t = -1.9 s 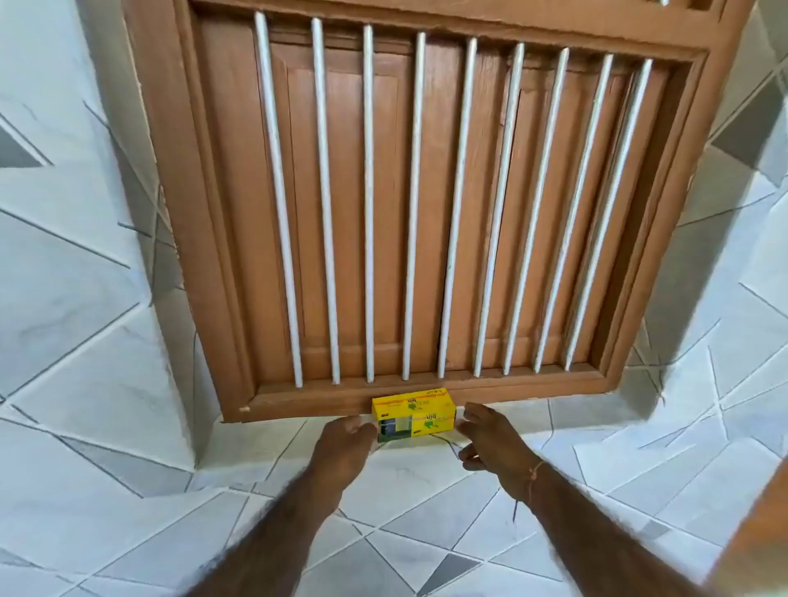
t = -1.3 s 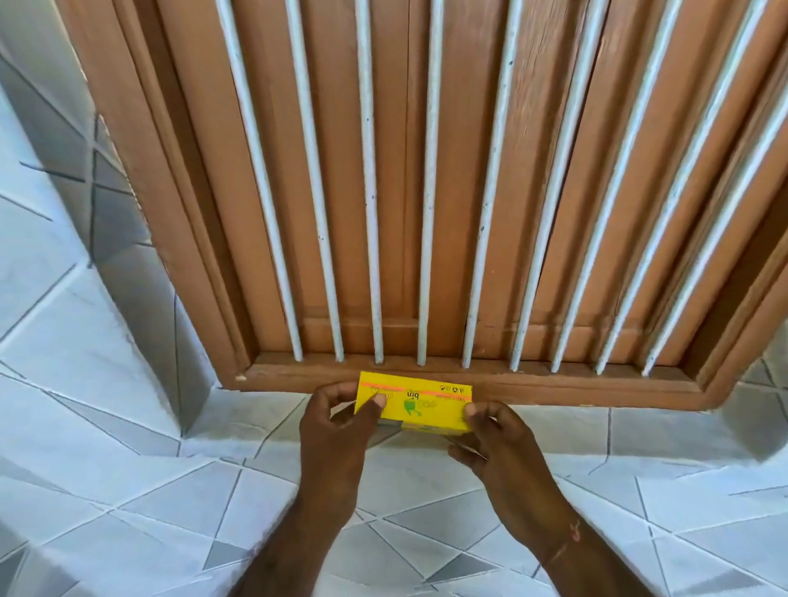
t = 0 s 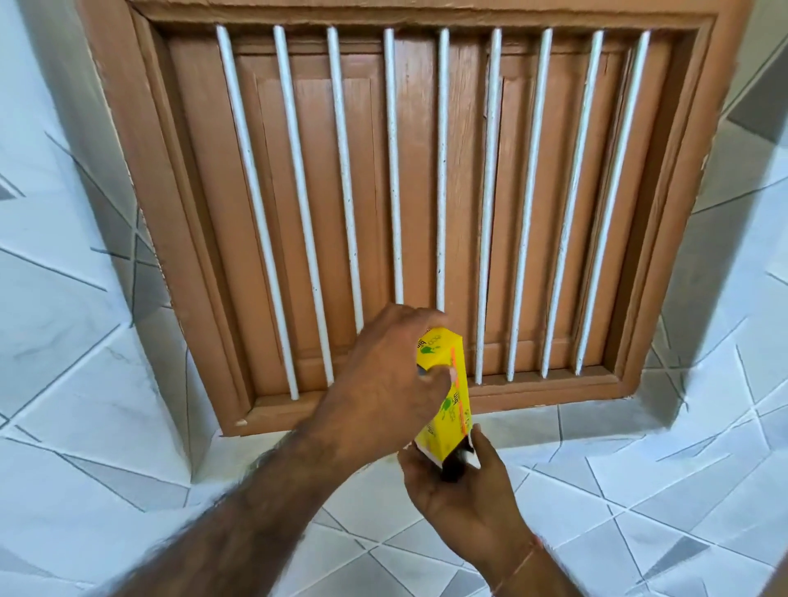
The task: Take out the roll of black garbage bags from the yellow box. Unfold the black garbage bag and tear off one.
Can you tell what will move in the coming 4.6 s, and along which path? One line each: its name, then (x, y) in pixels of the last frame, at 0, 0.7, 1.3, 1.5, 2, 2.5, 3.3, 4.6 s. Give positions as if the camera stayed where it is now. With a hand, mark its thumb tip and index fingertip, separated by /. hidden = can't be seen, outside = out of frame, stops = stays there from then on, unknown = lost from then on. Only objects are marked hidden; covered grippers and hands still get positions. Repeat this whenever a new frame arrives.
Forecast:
yellow garbage bag box: (443, 394) (336, 428) (315, 427) stops
roll of black garbage bags: (453, 465) (492, 445) (410, 430) (428, 448) (473, 456) (448, 456) (475, 441) (454, 410)
single black garbage bag: hidden hidden hidden hidden (346, 424) (339, 518) (343, 485) (413, 505)
left hand: (448, 359)/(452, 310) (310, 422)/(307, 425) (404, 433)/(411, 421) (394, 421)/(414, 422) (238, 393)/(244, 391) (405, 401)/(413, 418) (316, 444)/(296, 460) (414, 436)/(395, 460)
right hand: (462, 423)/(423, 432) (515, 428)/(503, 431) (443, 405)/(424, 419) (413, 434)/(395, 434) (449, 426)/(436, 423) (413, 437)/(398, 417) (445, 434)/(432, 405) (413, 406)/(428, 407)

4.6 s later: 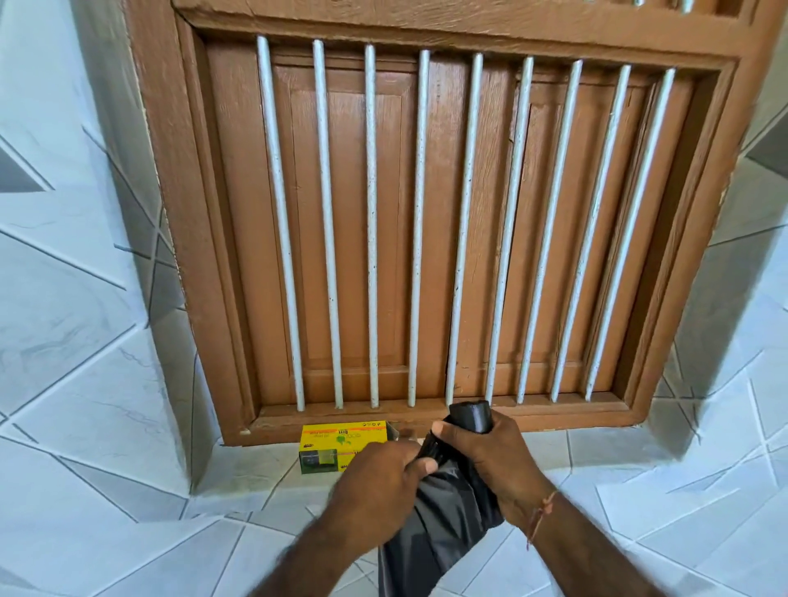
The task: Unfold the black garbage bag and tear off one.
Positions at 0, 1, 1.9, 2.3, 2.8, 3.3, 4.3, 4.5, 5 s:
yellow garbage bag box: (343, 446) (343, 446) (343, 446) (343, 446) (372, 442) (403, 441) (410, 435) (416, 434) (417, 421)
roll of black garbage bags: (473, 431) (451, 418) (446, 408) (541, 412) (489, 449) (490, 400) (471, 407) (464, 407) (428, 416)
single black garbage bag: (428, 529) (417, 529) (416, 525) (337, 524) (332, 559) (346, 531) (366, 535) (376, 530) (392, 513)
left hand: (431, 456)/(410, 480) (408, 440)/(400, 473) (404, 434)/(403, 458) (302, 436)/(314, 446) (371, 453)/(388, 421) (390, 459)/(415, 423) (418, 460)/(409, 384) (427, 460)/(417, 385) (428, 451)/(412, 372)
right hand: (431, 424)/(445, 426) (412, 413)/(429, 413) (410, 403)/(428, 405) (525, 369)/(533, 381) (493, 433)/(485, 421) (490, 394)/(493, 363) (473, 413)/(478, 369) (453, 421)/(474, 376) (453, 409)/(471, 359)

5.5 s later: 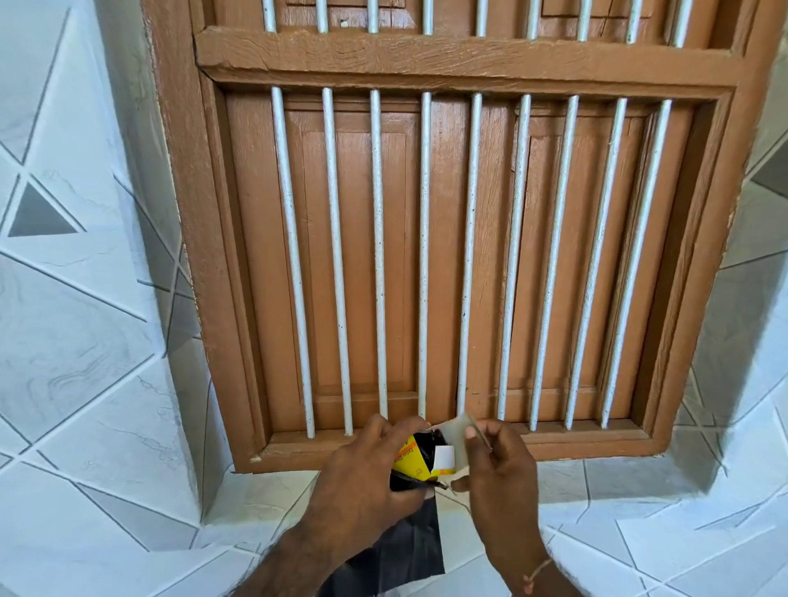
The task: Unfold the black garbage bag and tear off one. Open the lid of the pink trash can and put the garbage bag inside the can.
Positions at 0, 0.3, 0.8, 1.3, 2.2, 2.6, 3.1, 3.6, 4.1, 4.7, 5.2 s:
yellow garbage bag box: (415, 458) (410, 454) (410, 455) (416, 455) (420, 449) (430, 455) (440, 460) (462, 468) (467, 471) stops
single black garbage bag: (396, 548) (397, 551) (393, 562) (402, 555) (396, 557) (395, 567) (377, 562) (332, 510) (346, 469) outside outside
left hand: (440, 487)/(427, 417) (438, 484)/(422, 417) (437, 477)/(415, 406) (441, 480)/(422, 412) (443, 467)/(419, 399) (449, 471)/(433, 405) (424, 470)/(394, 397) (299, 397)/(312, 433) (299, 356)/(320, 374) (152, 437)/(121, 406) outside
right hand: (466, 426)/(462, 426) (443, 429)/(432, 419) (422, 457)/(424, 437) (430, 447)/(431, 442) (428, 452)/(426, 442) (430, 458)/(435, 448) (484, 447)/(484, 449) (499, 448)/(501, 452) (319, 592)/(307, 596) outside outside

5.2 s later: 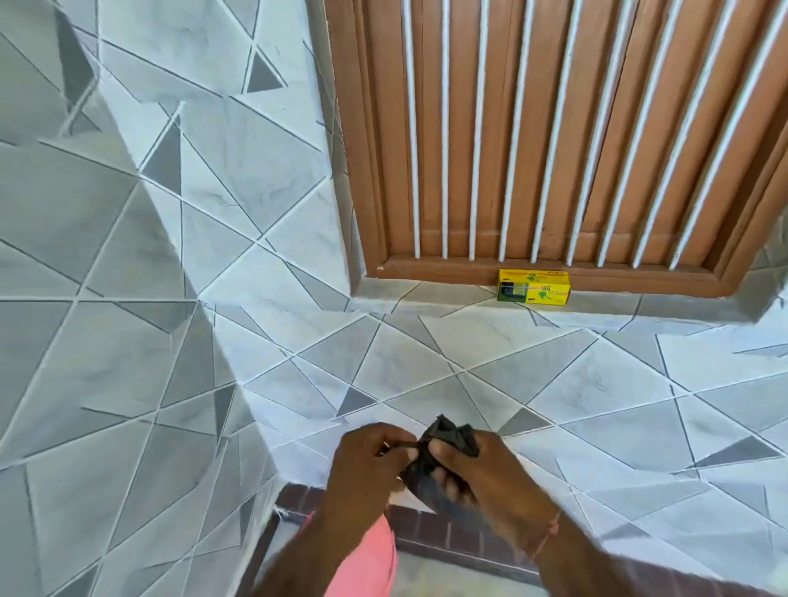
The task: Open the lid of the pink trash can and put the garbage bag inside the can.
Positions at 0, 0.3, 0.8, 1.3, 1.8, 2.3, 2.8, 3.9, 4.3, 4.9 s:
single black garbage bag: (441, 465) (374, 515) outside (310, 592) outside outside outside (301, 546) outside outside
left hand: (406, 456)/(419, 447) (317, 466)/(323, 456) (248, 595)/(245, 582) (163, 564)/(146, 565) (223, 588)/(185, 574) (122, 511)/(145, 513) (222, 523)/(252, 460) (158, 508)/(173, 467) (194, 573)/(204, 554) outside
right hand: (428, 441)/(428, 460) (394, 495)/(388, 531) outside (468, 581)/(471, 577) (324, 577)/outside (458, 548)/(440, 524) outside/(240, 563) (483, 479)/(477, 455) outside outside/(527, 585)

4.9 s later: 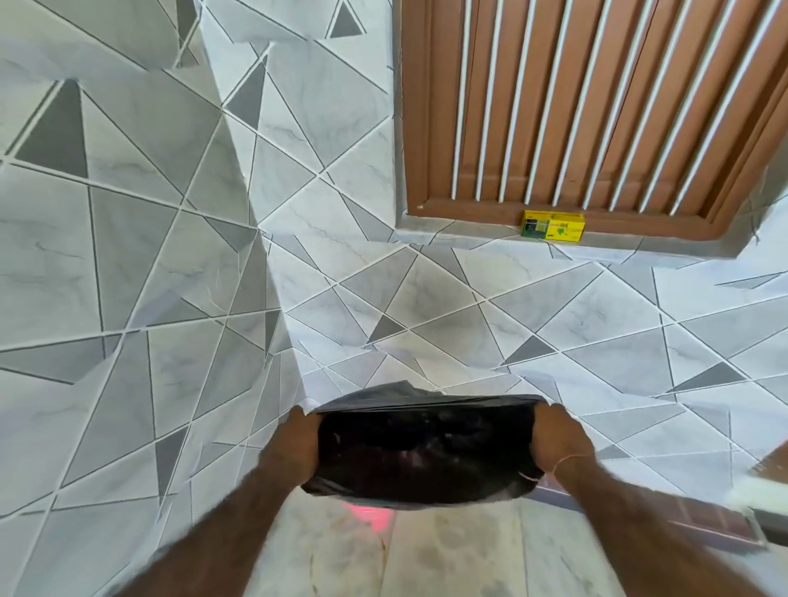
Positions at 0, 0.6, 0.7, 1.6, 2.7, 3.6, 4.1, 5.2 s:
single black garbage bag: (422, 446) (357, 424) (338, 408) (277, 350) (321, 408) (380, 414) (351, 448) (358, 417)
left hand: (319, 437)/(320, 420) (273, 420)/(270, 401) (254, 406)/(252, 384) (221, 382)/(201, 375) (277, 434)/(278, 426) (364, 435)/(364, 432) (330, 472)/(330, 473) (330, 429)/(326, 413)
right hand: (540, 429)/(537, 418) (435, 396)/(433, 389) (412, 387)/(413, 380) (348, 366)/(357, 351) (365, 425)/(370, 419) (395, 429)/(396, 421) (364, 464)/(367, 461) (410, 418)/(404, 417)

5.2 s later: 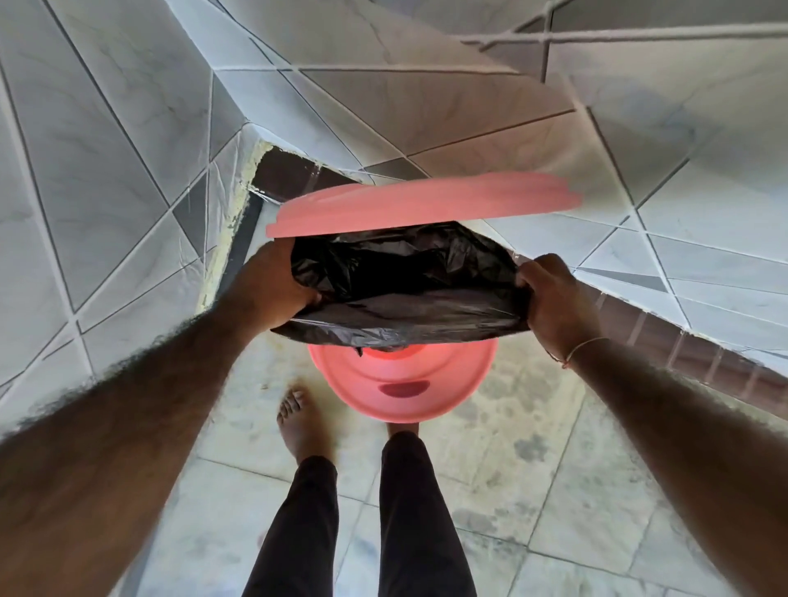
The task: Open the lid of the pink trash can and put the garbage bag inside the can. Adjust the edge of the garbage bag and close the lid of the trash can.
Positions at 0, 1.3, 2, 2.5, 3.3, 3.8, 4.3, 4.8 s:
single black garbage bag: (404, 286) (403, 357) (408, 324) (406, 325) (399, 326) (394, 332) (394, 332) hidden
pink trash can lid: (421, 203) (421, 203) (421, 203) (421, 203) (421, 203) (421, 203) (421, 203) (404, 344)
left hand: (321, 299)/(309, 239) (300, 370)/(298, 333) (315, 298)/(328, 250) (325, 258)/(321, 280) (302, 340)/(312, 318) (280, 311)/(284, 307) (201, 175)/(244, 182) (328, 366)/(303, 316)
right hand: (536, 304)/(519, 291) (485, 386)/(516, 342) (509, 306)/(507, 265) (497, 296)/(485, 276) (490, 371)/(489, 358) (518, 361)/(506, 352) (604, 226)/(549, 229) (524, 310)/(506, 311)

